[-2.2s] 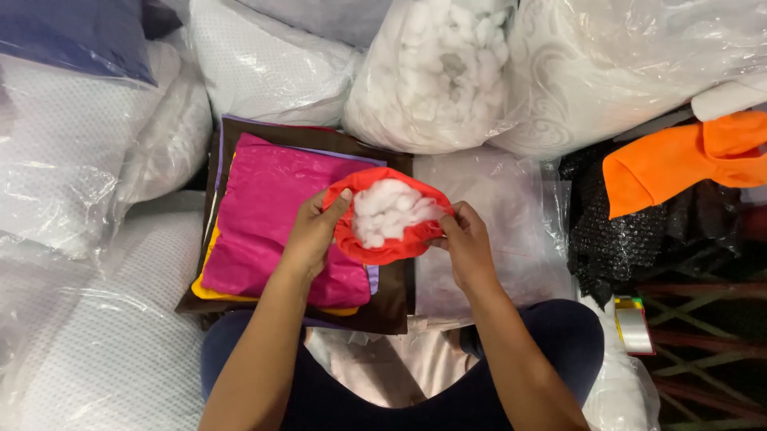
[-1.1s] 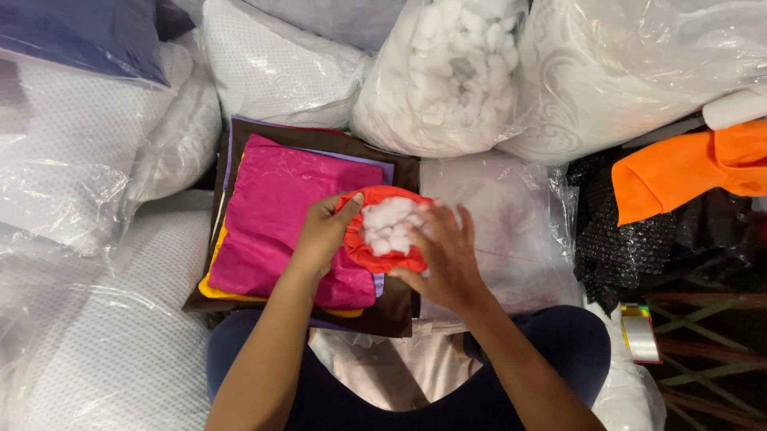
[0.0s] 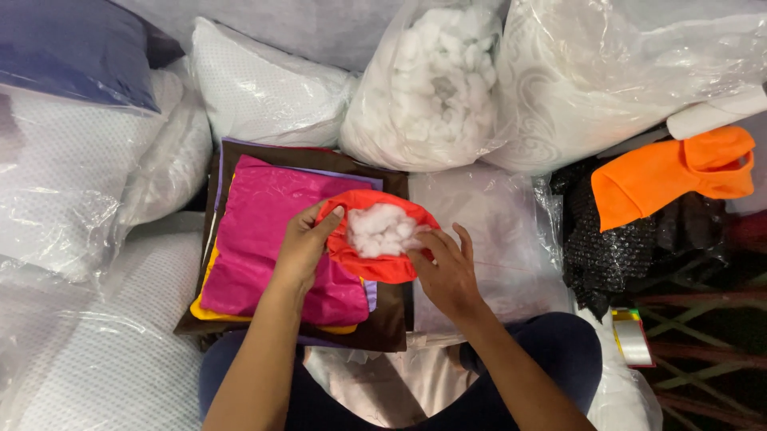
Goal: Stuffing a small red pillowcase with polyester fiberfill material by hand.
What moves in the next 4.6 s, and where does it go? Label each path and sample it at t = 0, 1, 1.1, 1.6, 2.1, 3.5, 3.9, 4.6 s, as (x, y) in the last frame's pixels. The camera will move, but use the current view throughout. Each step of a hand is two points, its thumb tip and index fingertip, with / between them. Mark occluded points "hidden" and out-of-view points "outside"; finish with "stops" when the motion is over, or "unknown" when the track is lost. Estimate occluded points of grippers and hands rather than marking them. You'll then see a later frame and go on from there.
small red pillowcase: (380, 235) (385, 232) (386, 235) (388, 237) (388, 235) (386, 253) stops
left hand: (348, 206)/(352, 203) (343, 212)/(344, 202) (345, 212)/(346, 200) (338, 212)/(347, 214) (339, 214)/(339, 197) (341, 220)/(346, 227) (353, 215)/(359, 221) (356, 210)/(362, 215)
right hand: (408, 254)/(411, 252) (421, 233)/(427, 220) (422, 231)/(424, 223) (433, 227)/(428, 222) (438, 214)/(434, 210) (430, 235)/(424, 228) (444, 147)/(447, 135) (451, 58)/(445, 64)

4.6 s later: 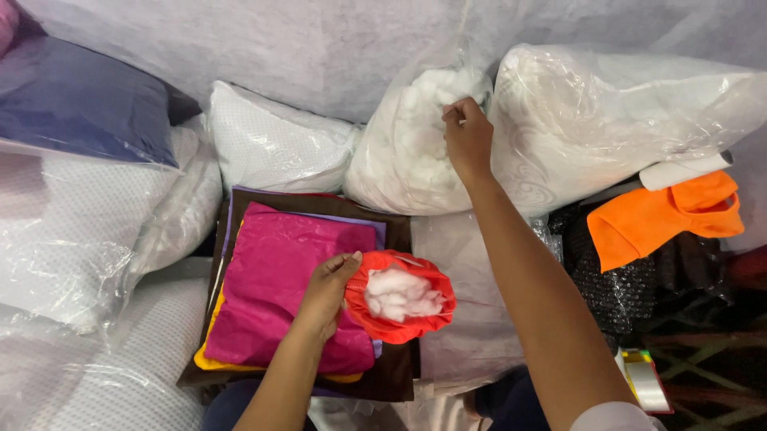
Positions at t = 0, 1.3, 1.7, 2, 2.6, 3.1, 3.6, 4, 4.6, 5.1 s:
small red pillowcase: (399, 296) (392, 288) (391, 283) (389, 281) (388, 287) (394, 283) (408, 303) (397, 284) (416, 288) (418, 285)
white fiberfill tuft: hidden (435, 253) (376, 275) (375, 272) hidden hidden hidden hidden hidden hidden
left hand: (365, 255)/(371, 260) (360, 250)/(366, 244) (353, 251)/(357, 240) (349, 250)/(355, 240) (365, 258)/(356, 239) (356, 261)/(359, 272) (409, 287)/(405, 284) (363, 243)/(374, 253) (385, 270)/(377, 275) (390, 262)/(383, 260)
right hand: (450, 115)/(445, 119) (441, 264)/(457, 259) (380, 316)/(364, 297) (378, 312)/(357, 293) (429, 289)/(436, 283) (457, 262)/(455, 256) (422, 279)/(415, 257) (414, 308)/(426, 308) (449, 270)/(440, 264) (453, 289)/(448, 252)

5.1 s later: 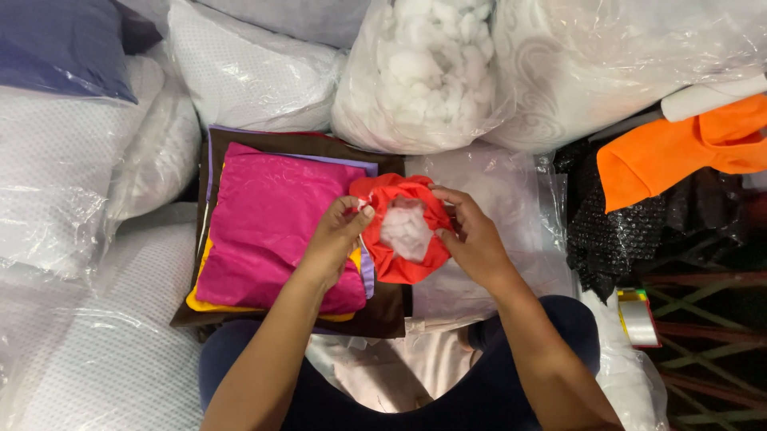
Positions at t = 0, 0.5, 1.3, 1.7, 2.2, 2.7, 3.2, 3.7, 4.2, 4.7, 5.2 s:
small red pillowcase: (403, 229) (400, 225) (398, 223) (397, 225) (395, 222) (383, 228) (374, 221) (376, 227) (384, 229) stops
white fiberfill tuft: hidden hidden hidden hidden (478, 41) (372, 204) (357, 215) hidden hidden hidden hidden
white fiberfill tuft: hidden hidden hidden hidden hidden hidden hidden hidden hidden (480, 22) (430, 182)
left hand: (374, 205)/(367, 203) (351, 199)/(363, 201) (343, 199)/(352, 213) (349, 199)/(358, 208) (343, 195)/(353, 204) (340, 191)/(351, 198) (332, 193)/(343, 198) (334, 199)/(346, 205) (337, 200)/(349, 204) (340, 197)/(353, 204) (333, 193)/(346, 198)
right hand: (440, 232)/(435, 194) (441, 209)/(452, 208) (478, 158)/(485, 143) (462, 88)/(462, 82) (484, 64)/(510, 45) (394, 220)/(390, 196) (382, 242)/(352, 221) (410, 219)/(390, 197) (433, 49)/(432, 49) (525, 31)/(517, 25) (490, 175)/(482, 161)

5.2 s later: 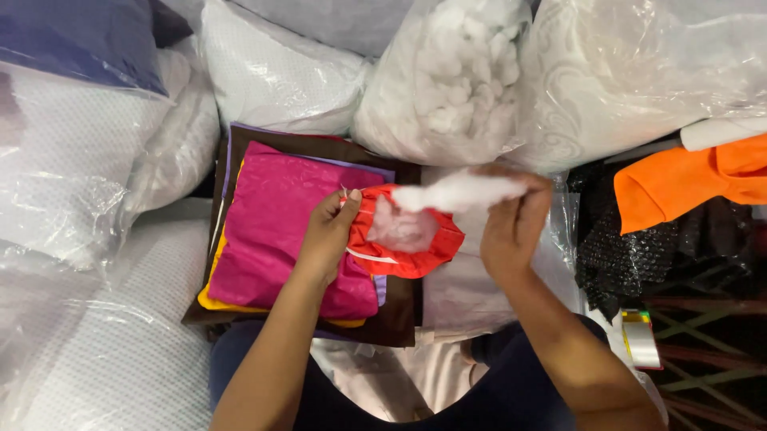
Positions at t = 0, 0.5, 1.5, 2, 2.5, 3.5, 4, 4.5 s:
white fiberfill tuft: (460, 192) (390, 226) (377, 217) (379, 214) hidden hidden hidden hidden
white fiberfill tuft: hidden hidden hidden hidden hidden (501, 50) (422, 232) (390, 223)
left hand: (355, 196)/(367, 202) (356, 194)/(366, 200) (357, 194)/(370, 198) (352, 195)/(363, 199) (353, 199)/(361, 197) (358, 204)/(354, 189) stops
right hand: (522, 188)/(514, 174) (393, 253)/(383, 241) (403, 236)/(382, 213) (404, 244)/(381, 224) (406, 249)/(405, 232) (535, 60)/(542, 59) (434, 234)/(442, 231) (418, 241)/(421, 234)

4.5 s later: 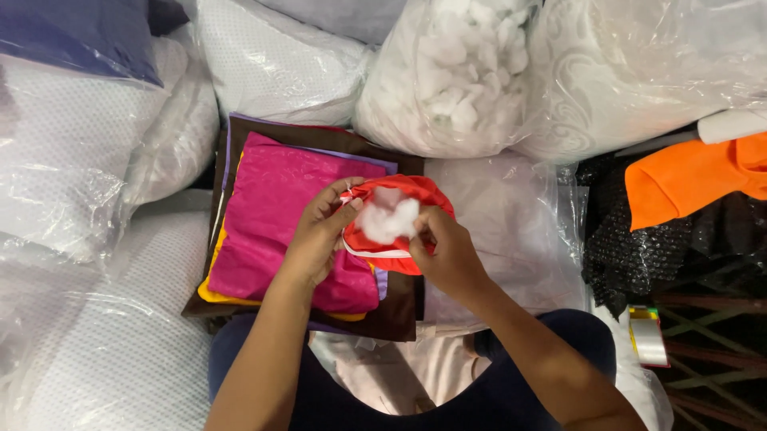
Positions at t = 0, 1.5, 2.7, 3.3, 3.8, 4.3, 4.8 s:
small red pillowcase: (395, 224) (390, 231) (393, 233) (407, 230) (427, 236) (421, 273) (393, 231)
left hand: (356, 202)/(358, 183) (350, 206)/(350, 183) (355, 211)/(348, 185) (370, 232)/(371, 213) (401, 228)/(400, 190) (426, 283)/(436, 219) (353, 183)/(359, 184)
right hand: (418, 239)/(421, 231) (410, 263)/(405, 249) (427, 236)/(443, 213) (480, 208)/(479, 205) (464, 223)/(457, 216) (432, 253)/(427, 226) (418, 268)/(434, 267)

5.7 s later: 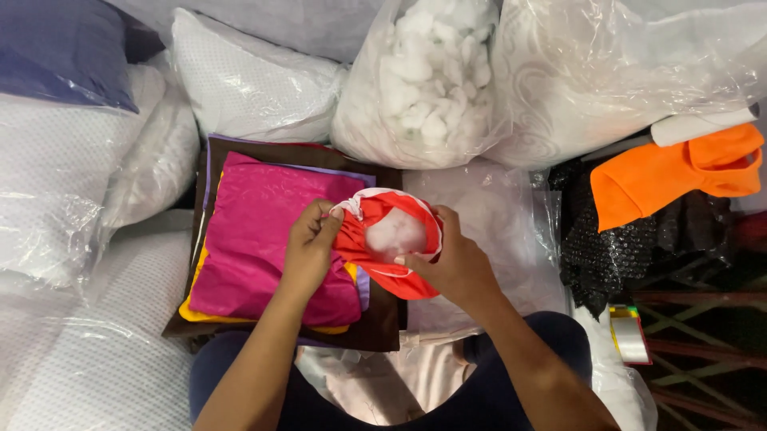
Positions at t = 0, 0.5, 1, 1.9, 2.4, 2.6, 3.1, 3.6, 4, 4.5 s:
small red pillowcase: (388, 242) (402, 231) (411, 259) (380, 245) (379, 244) (384, 246) stops
left hand: (335, 211)/(344, 218) (357, 218)/(361, 225) (375, 237)/(379, 239) (346, 217)/(349, 218) (335, 215)/(338, 214) (348, 220)/(348, 217) (332, 215)/(331, 212) (332, 215)/(333, 213) (333, 214)/(334, 212) (339, 214)/(341, 213)
right hand: (407, 257)/(433, 210) (449, 237)/(456, 200) (430, 137)/(446, 118) (416, 221)/(418, 206) (384, 260)/(376, 233) (357, 279)/(350, 260) (438, 210)/(429, 196) (456, 115)/(454, 117) (465, 119)/(461, 119) (452, 135)/(461, 113)

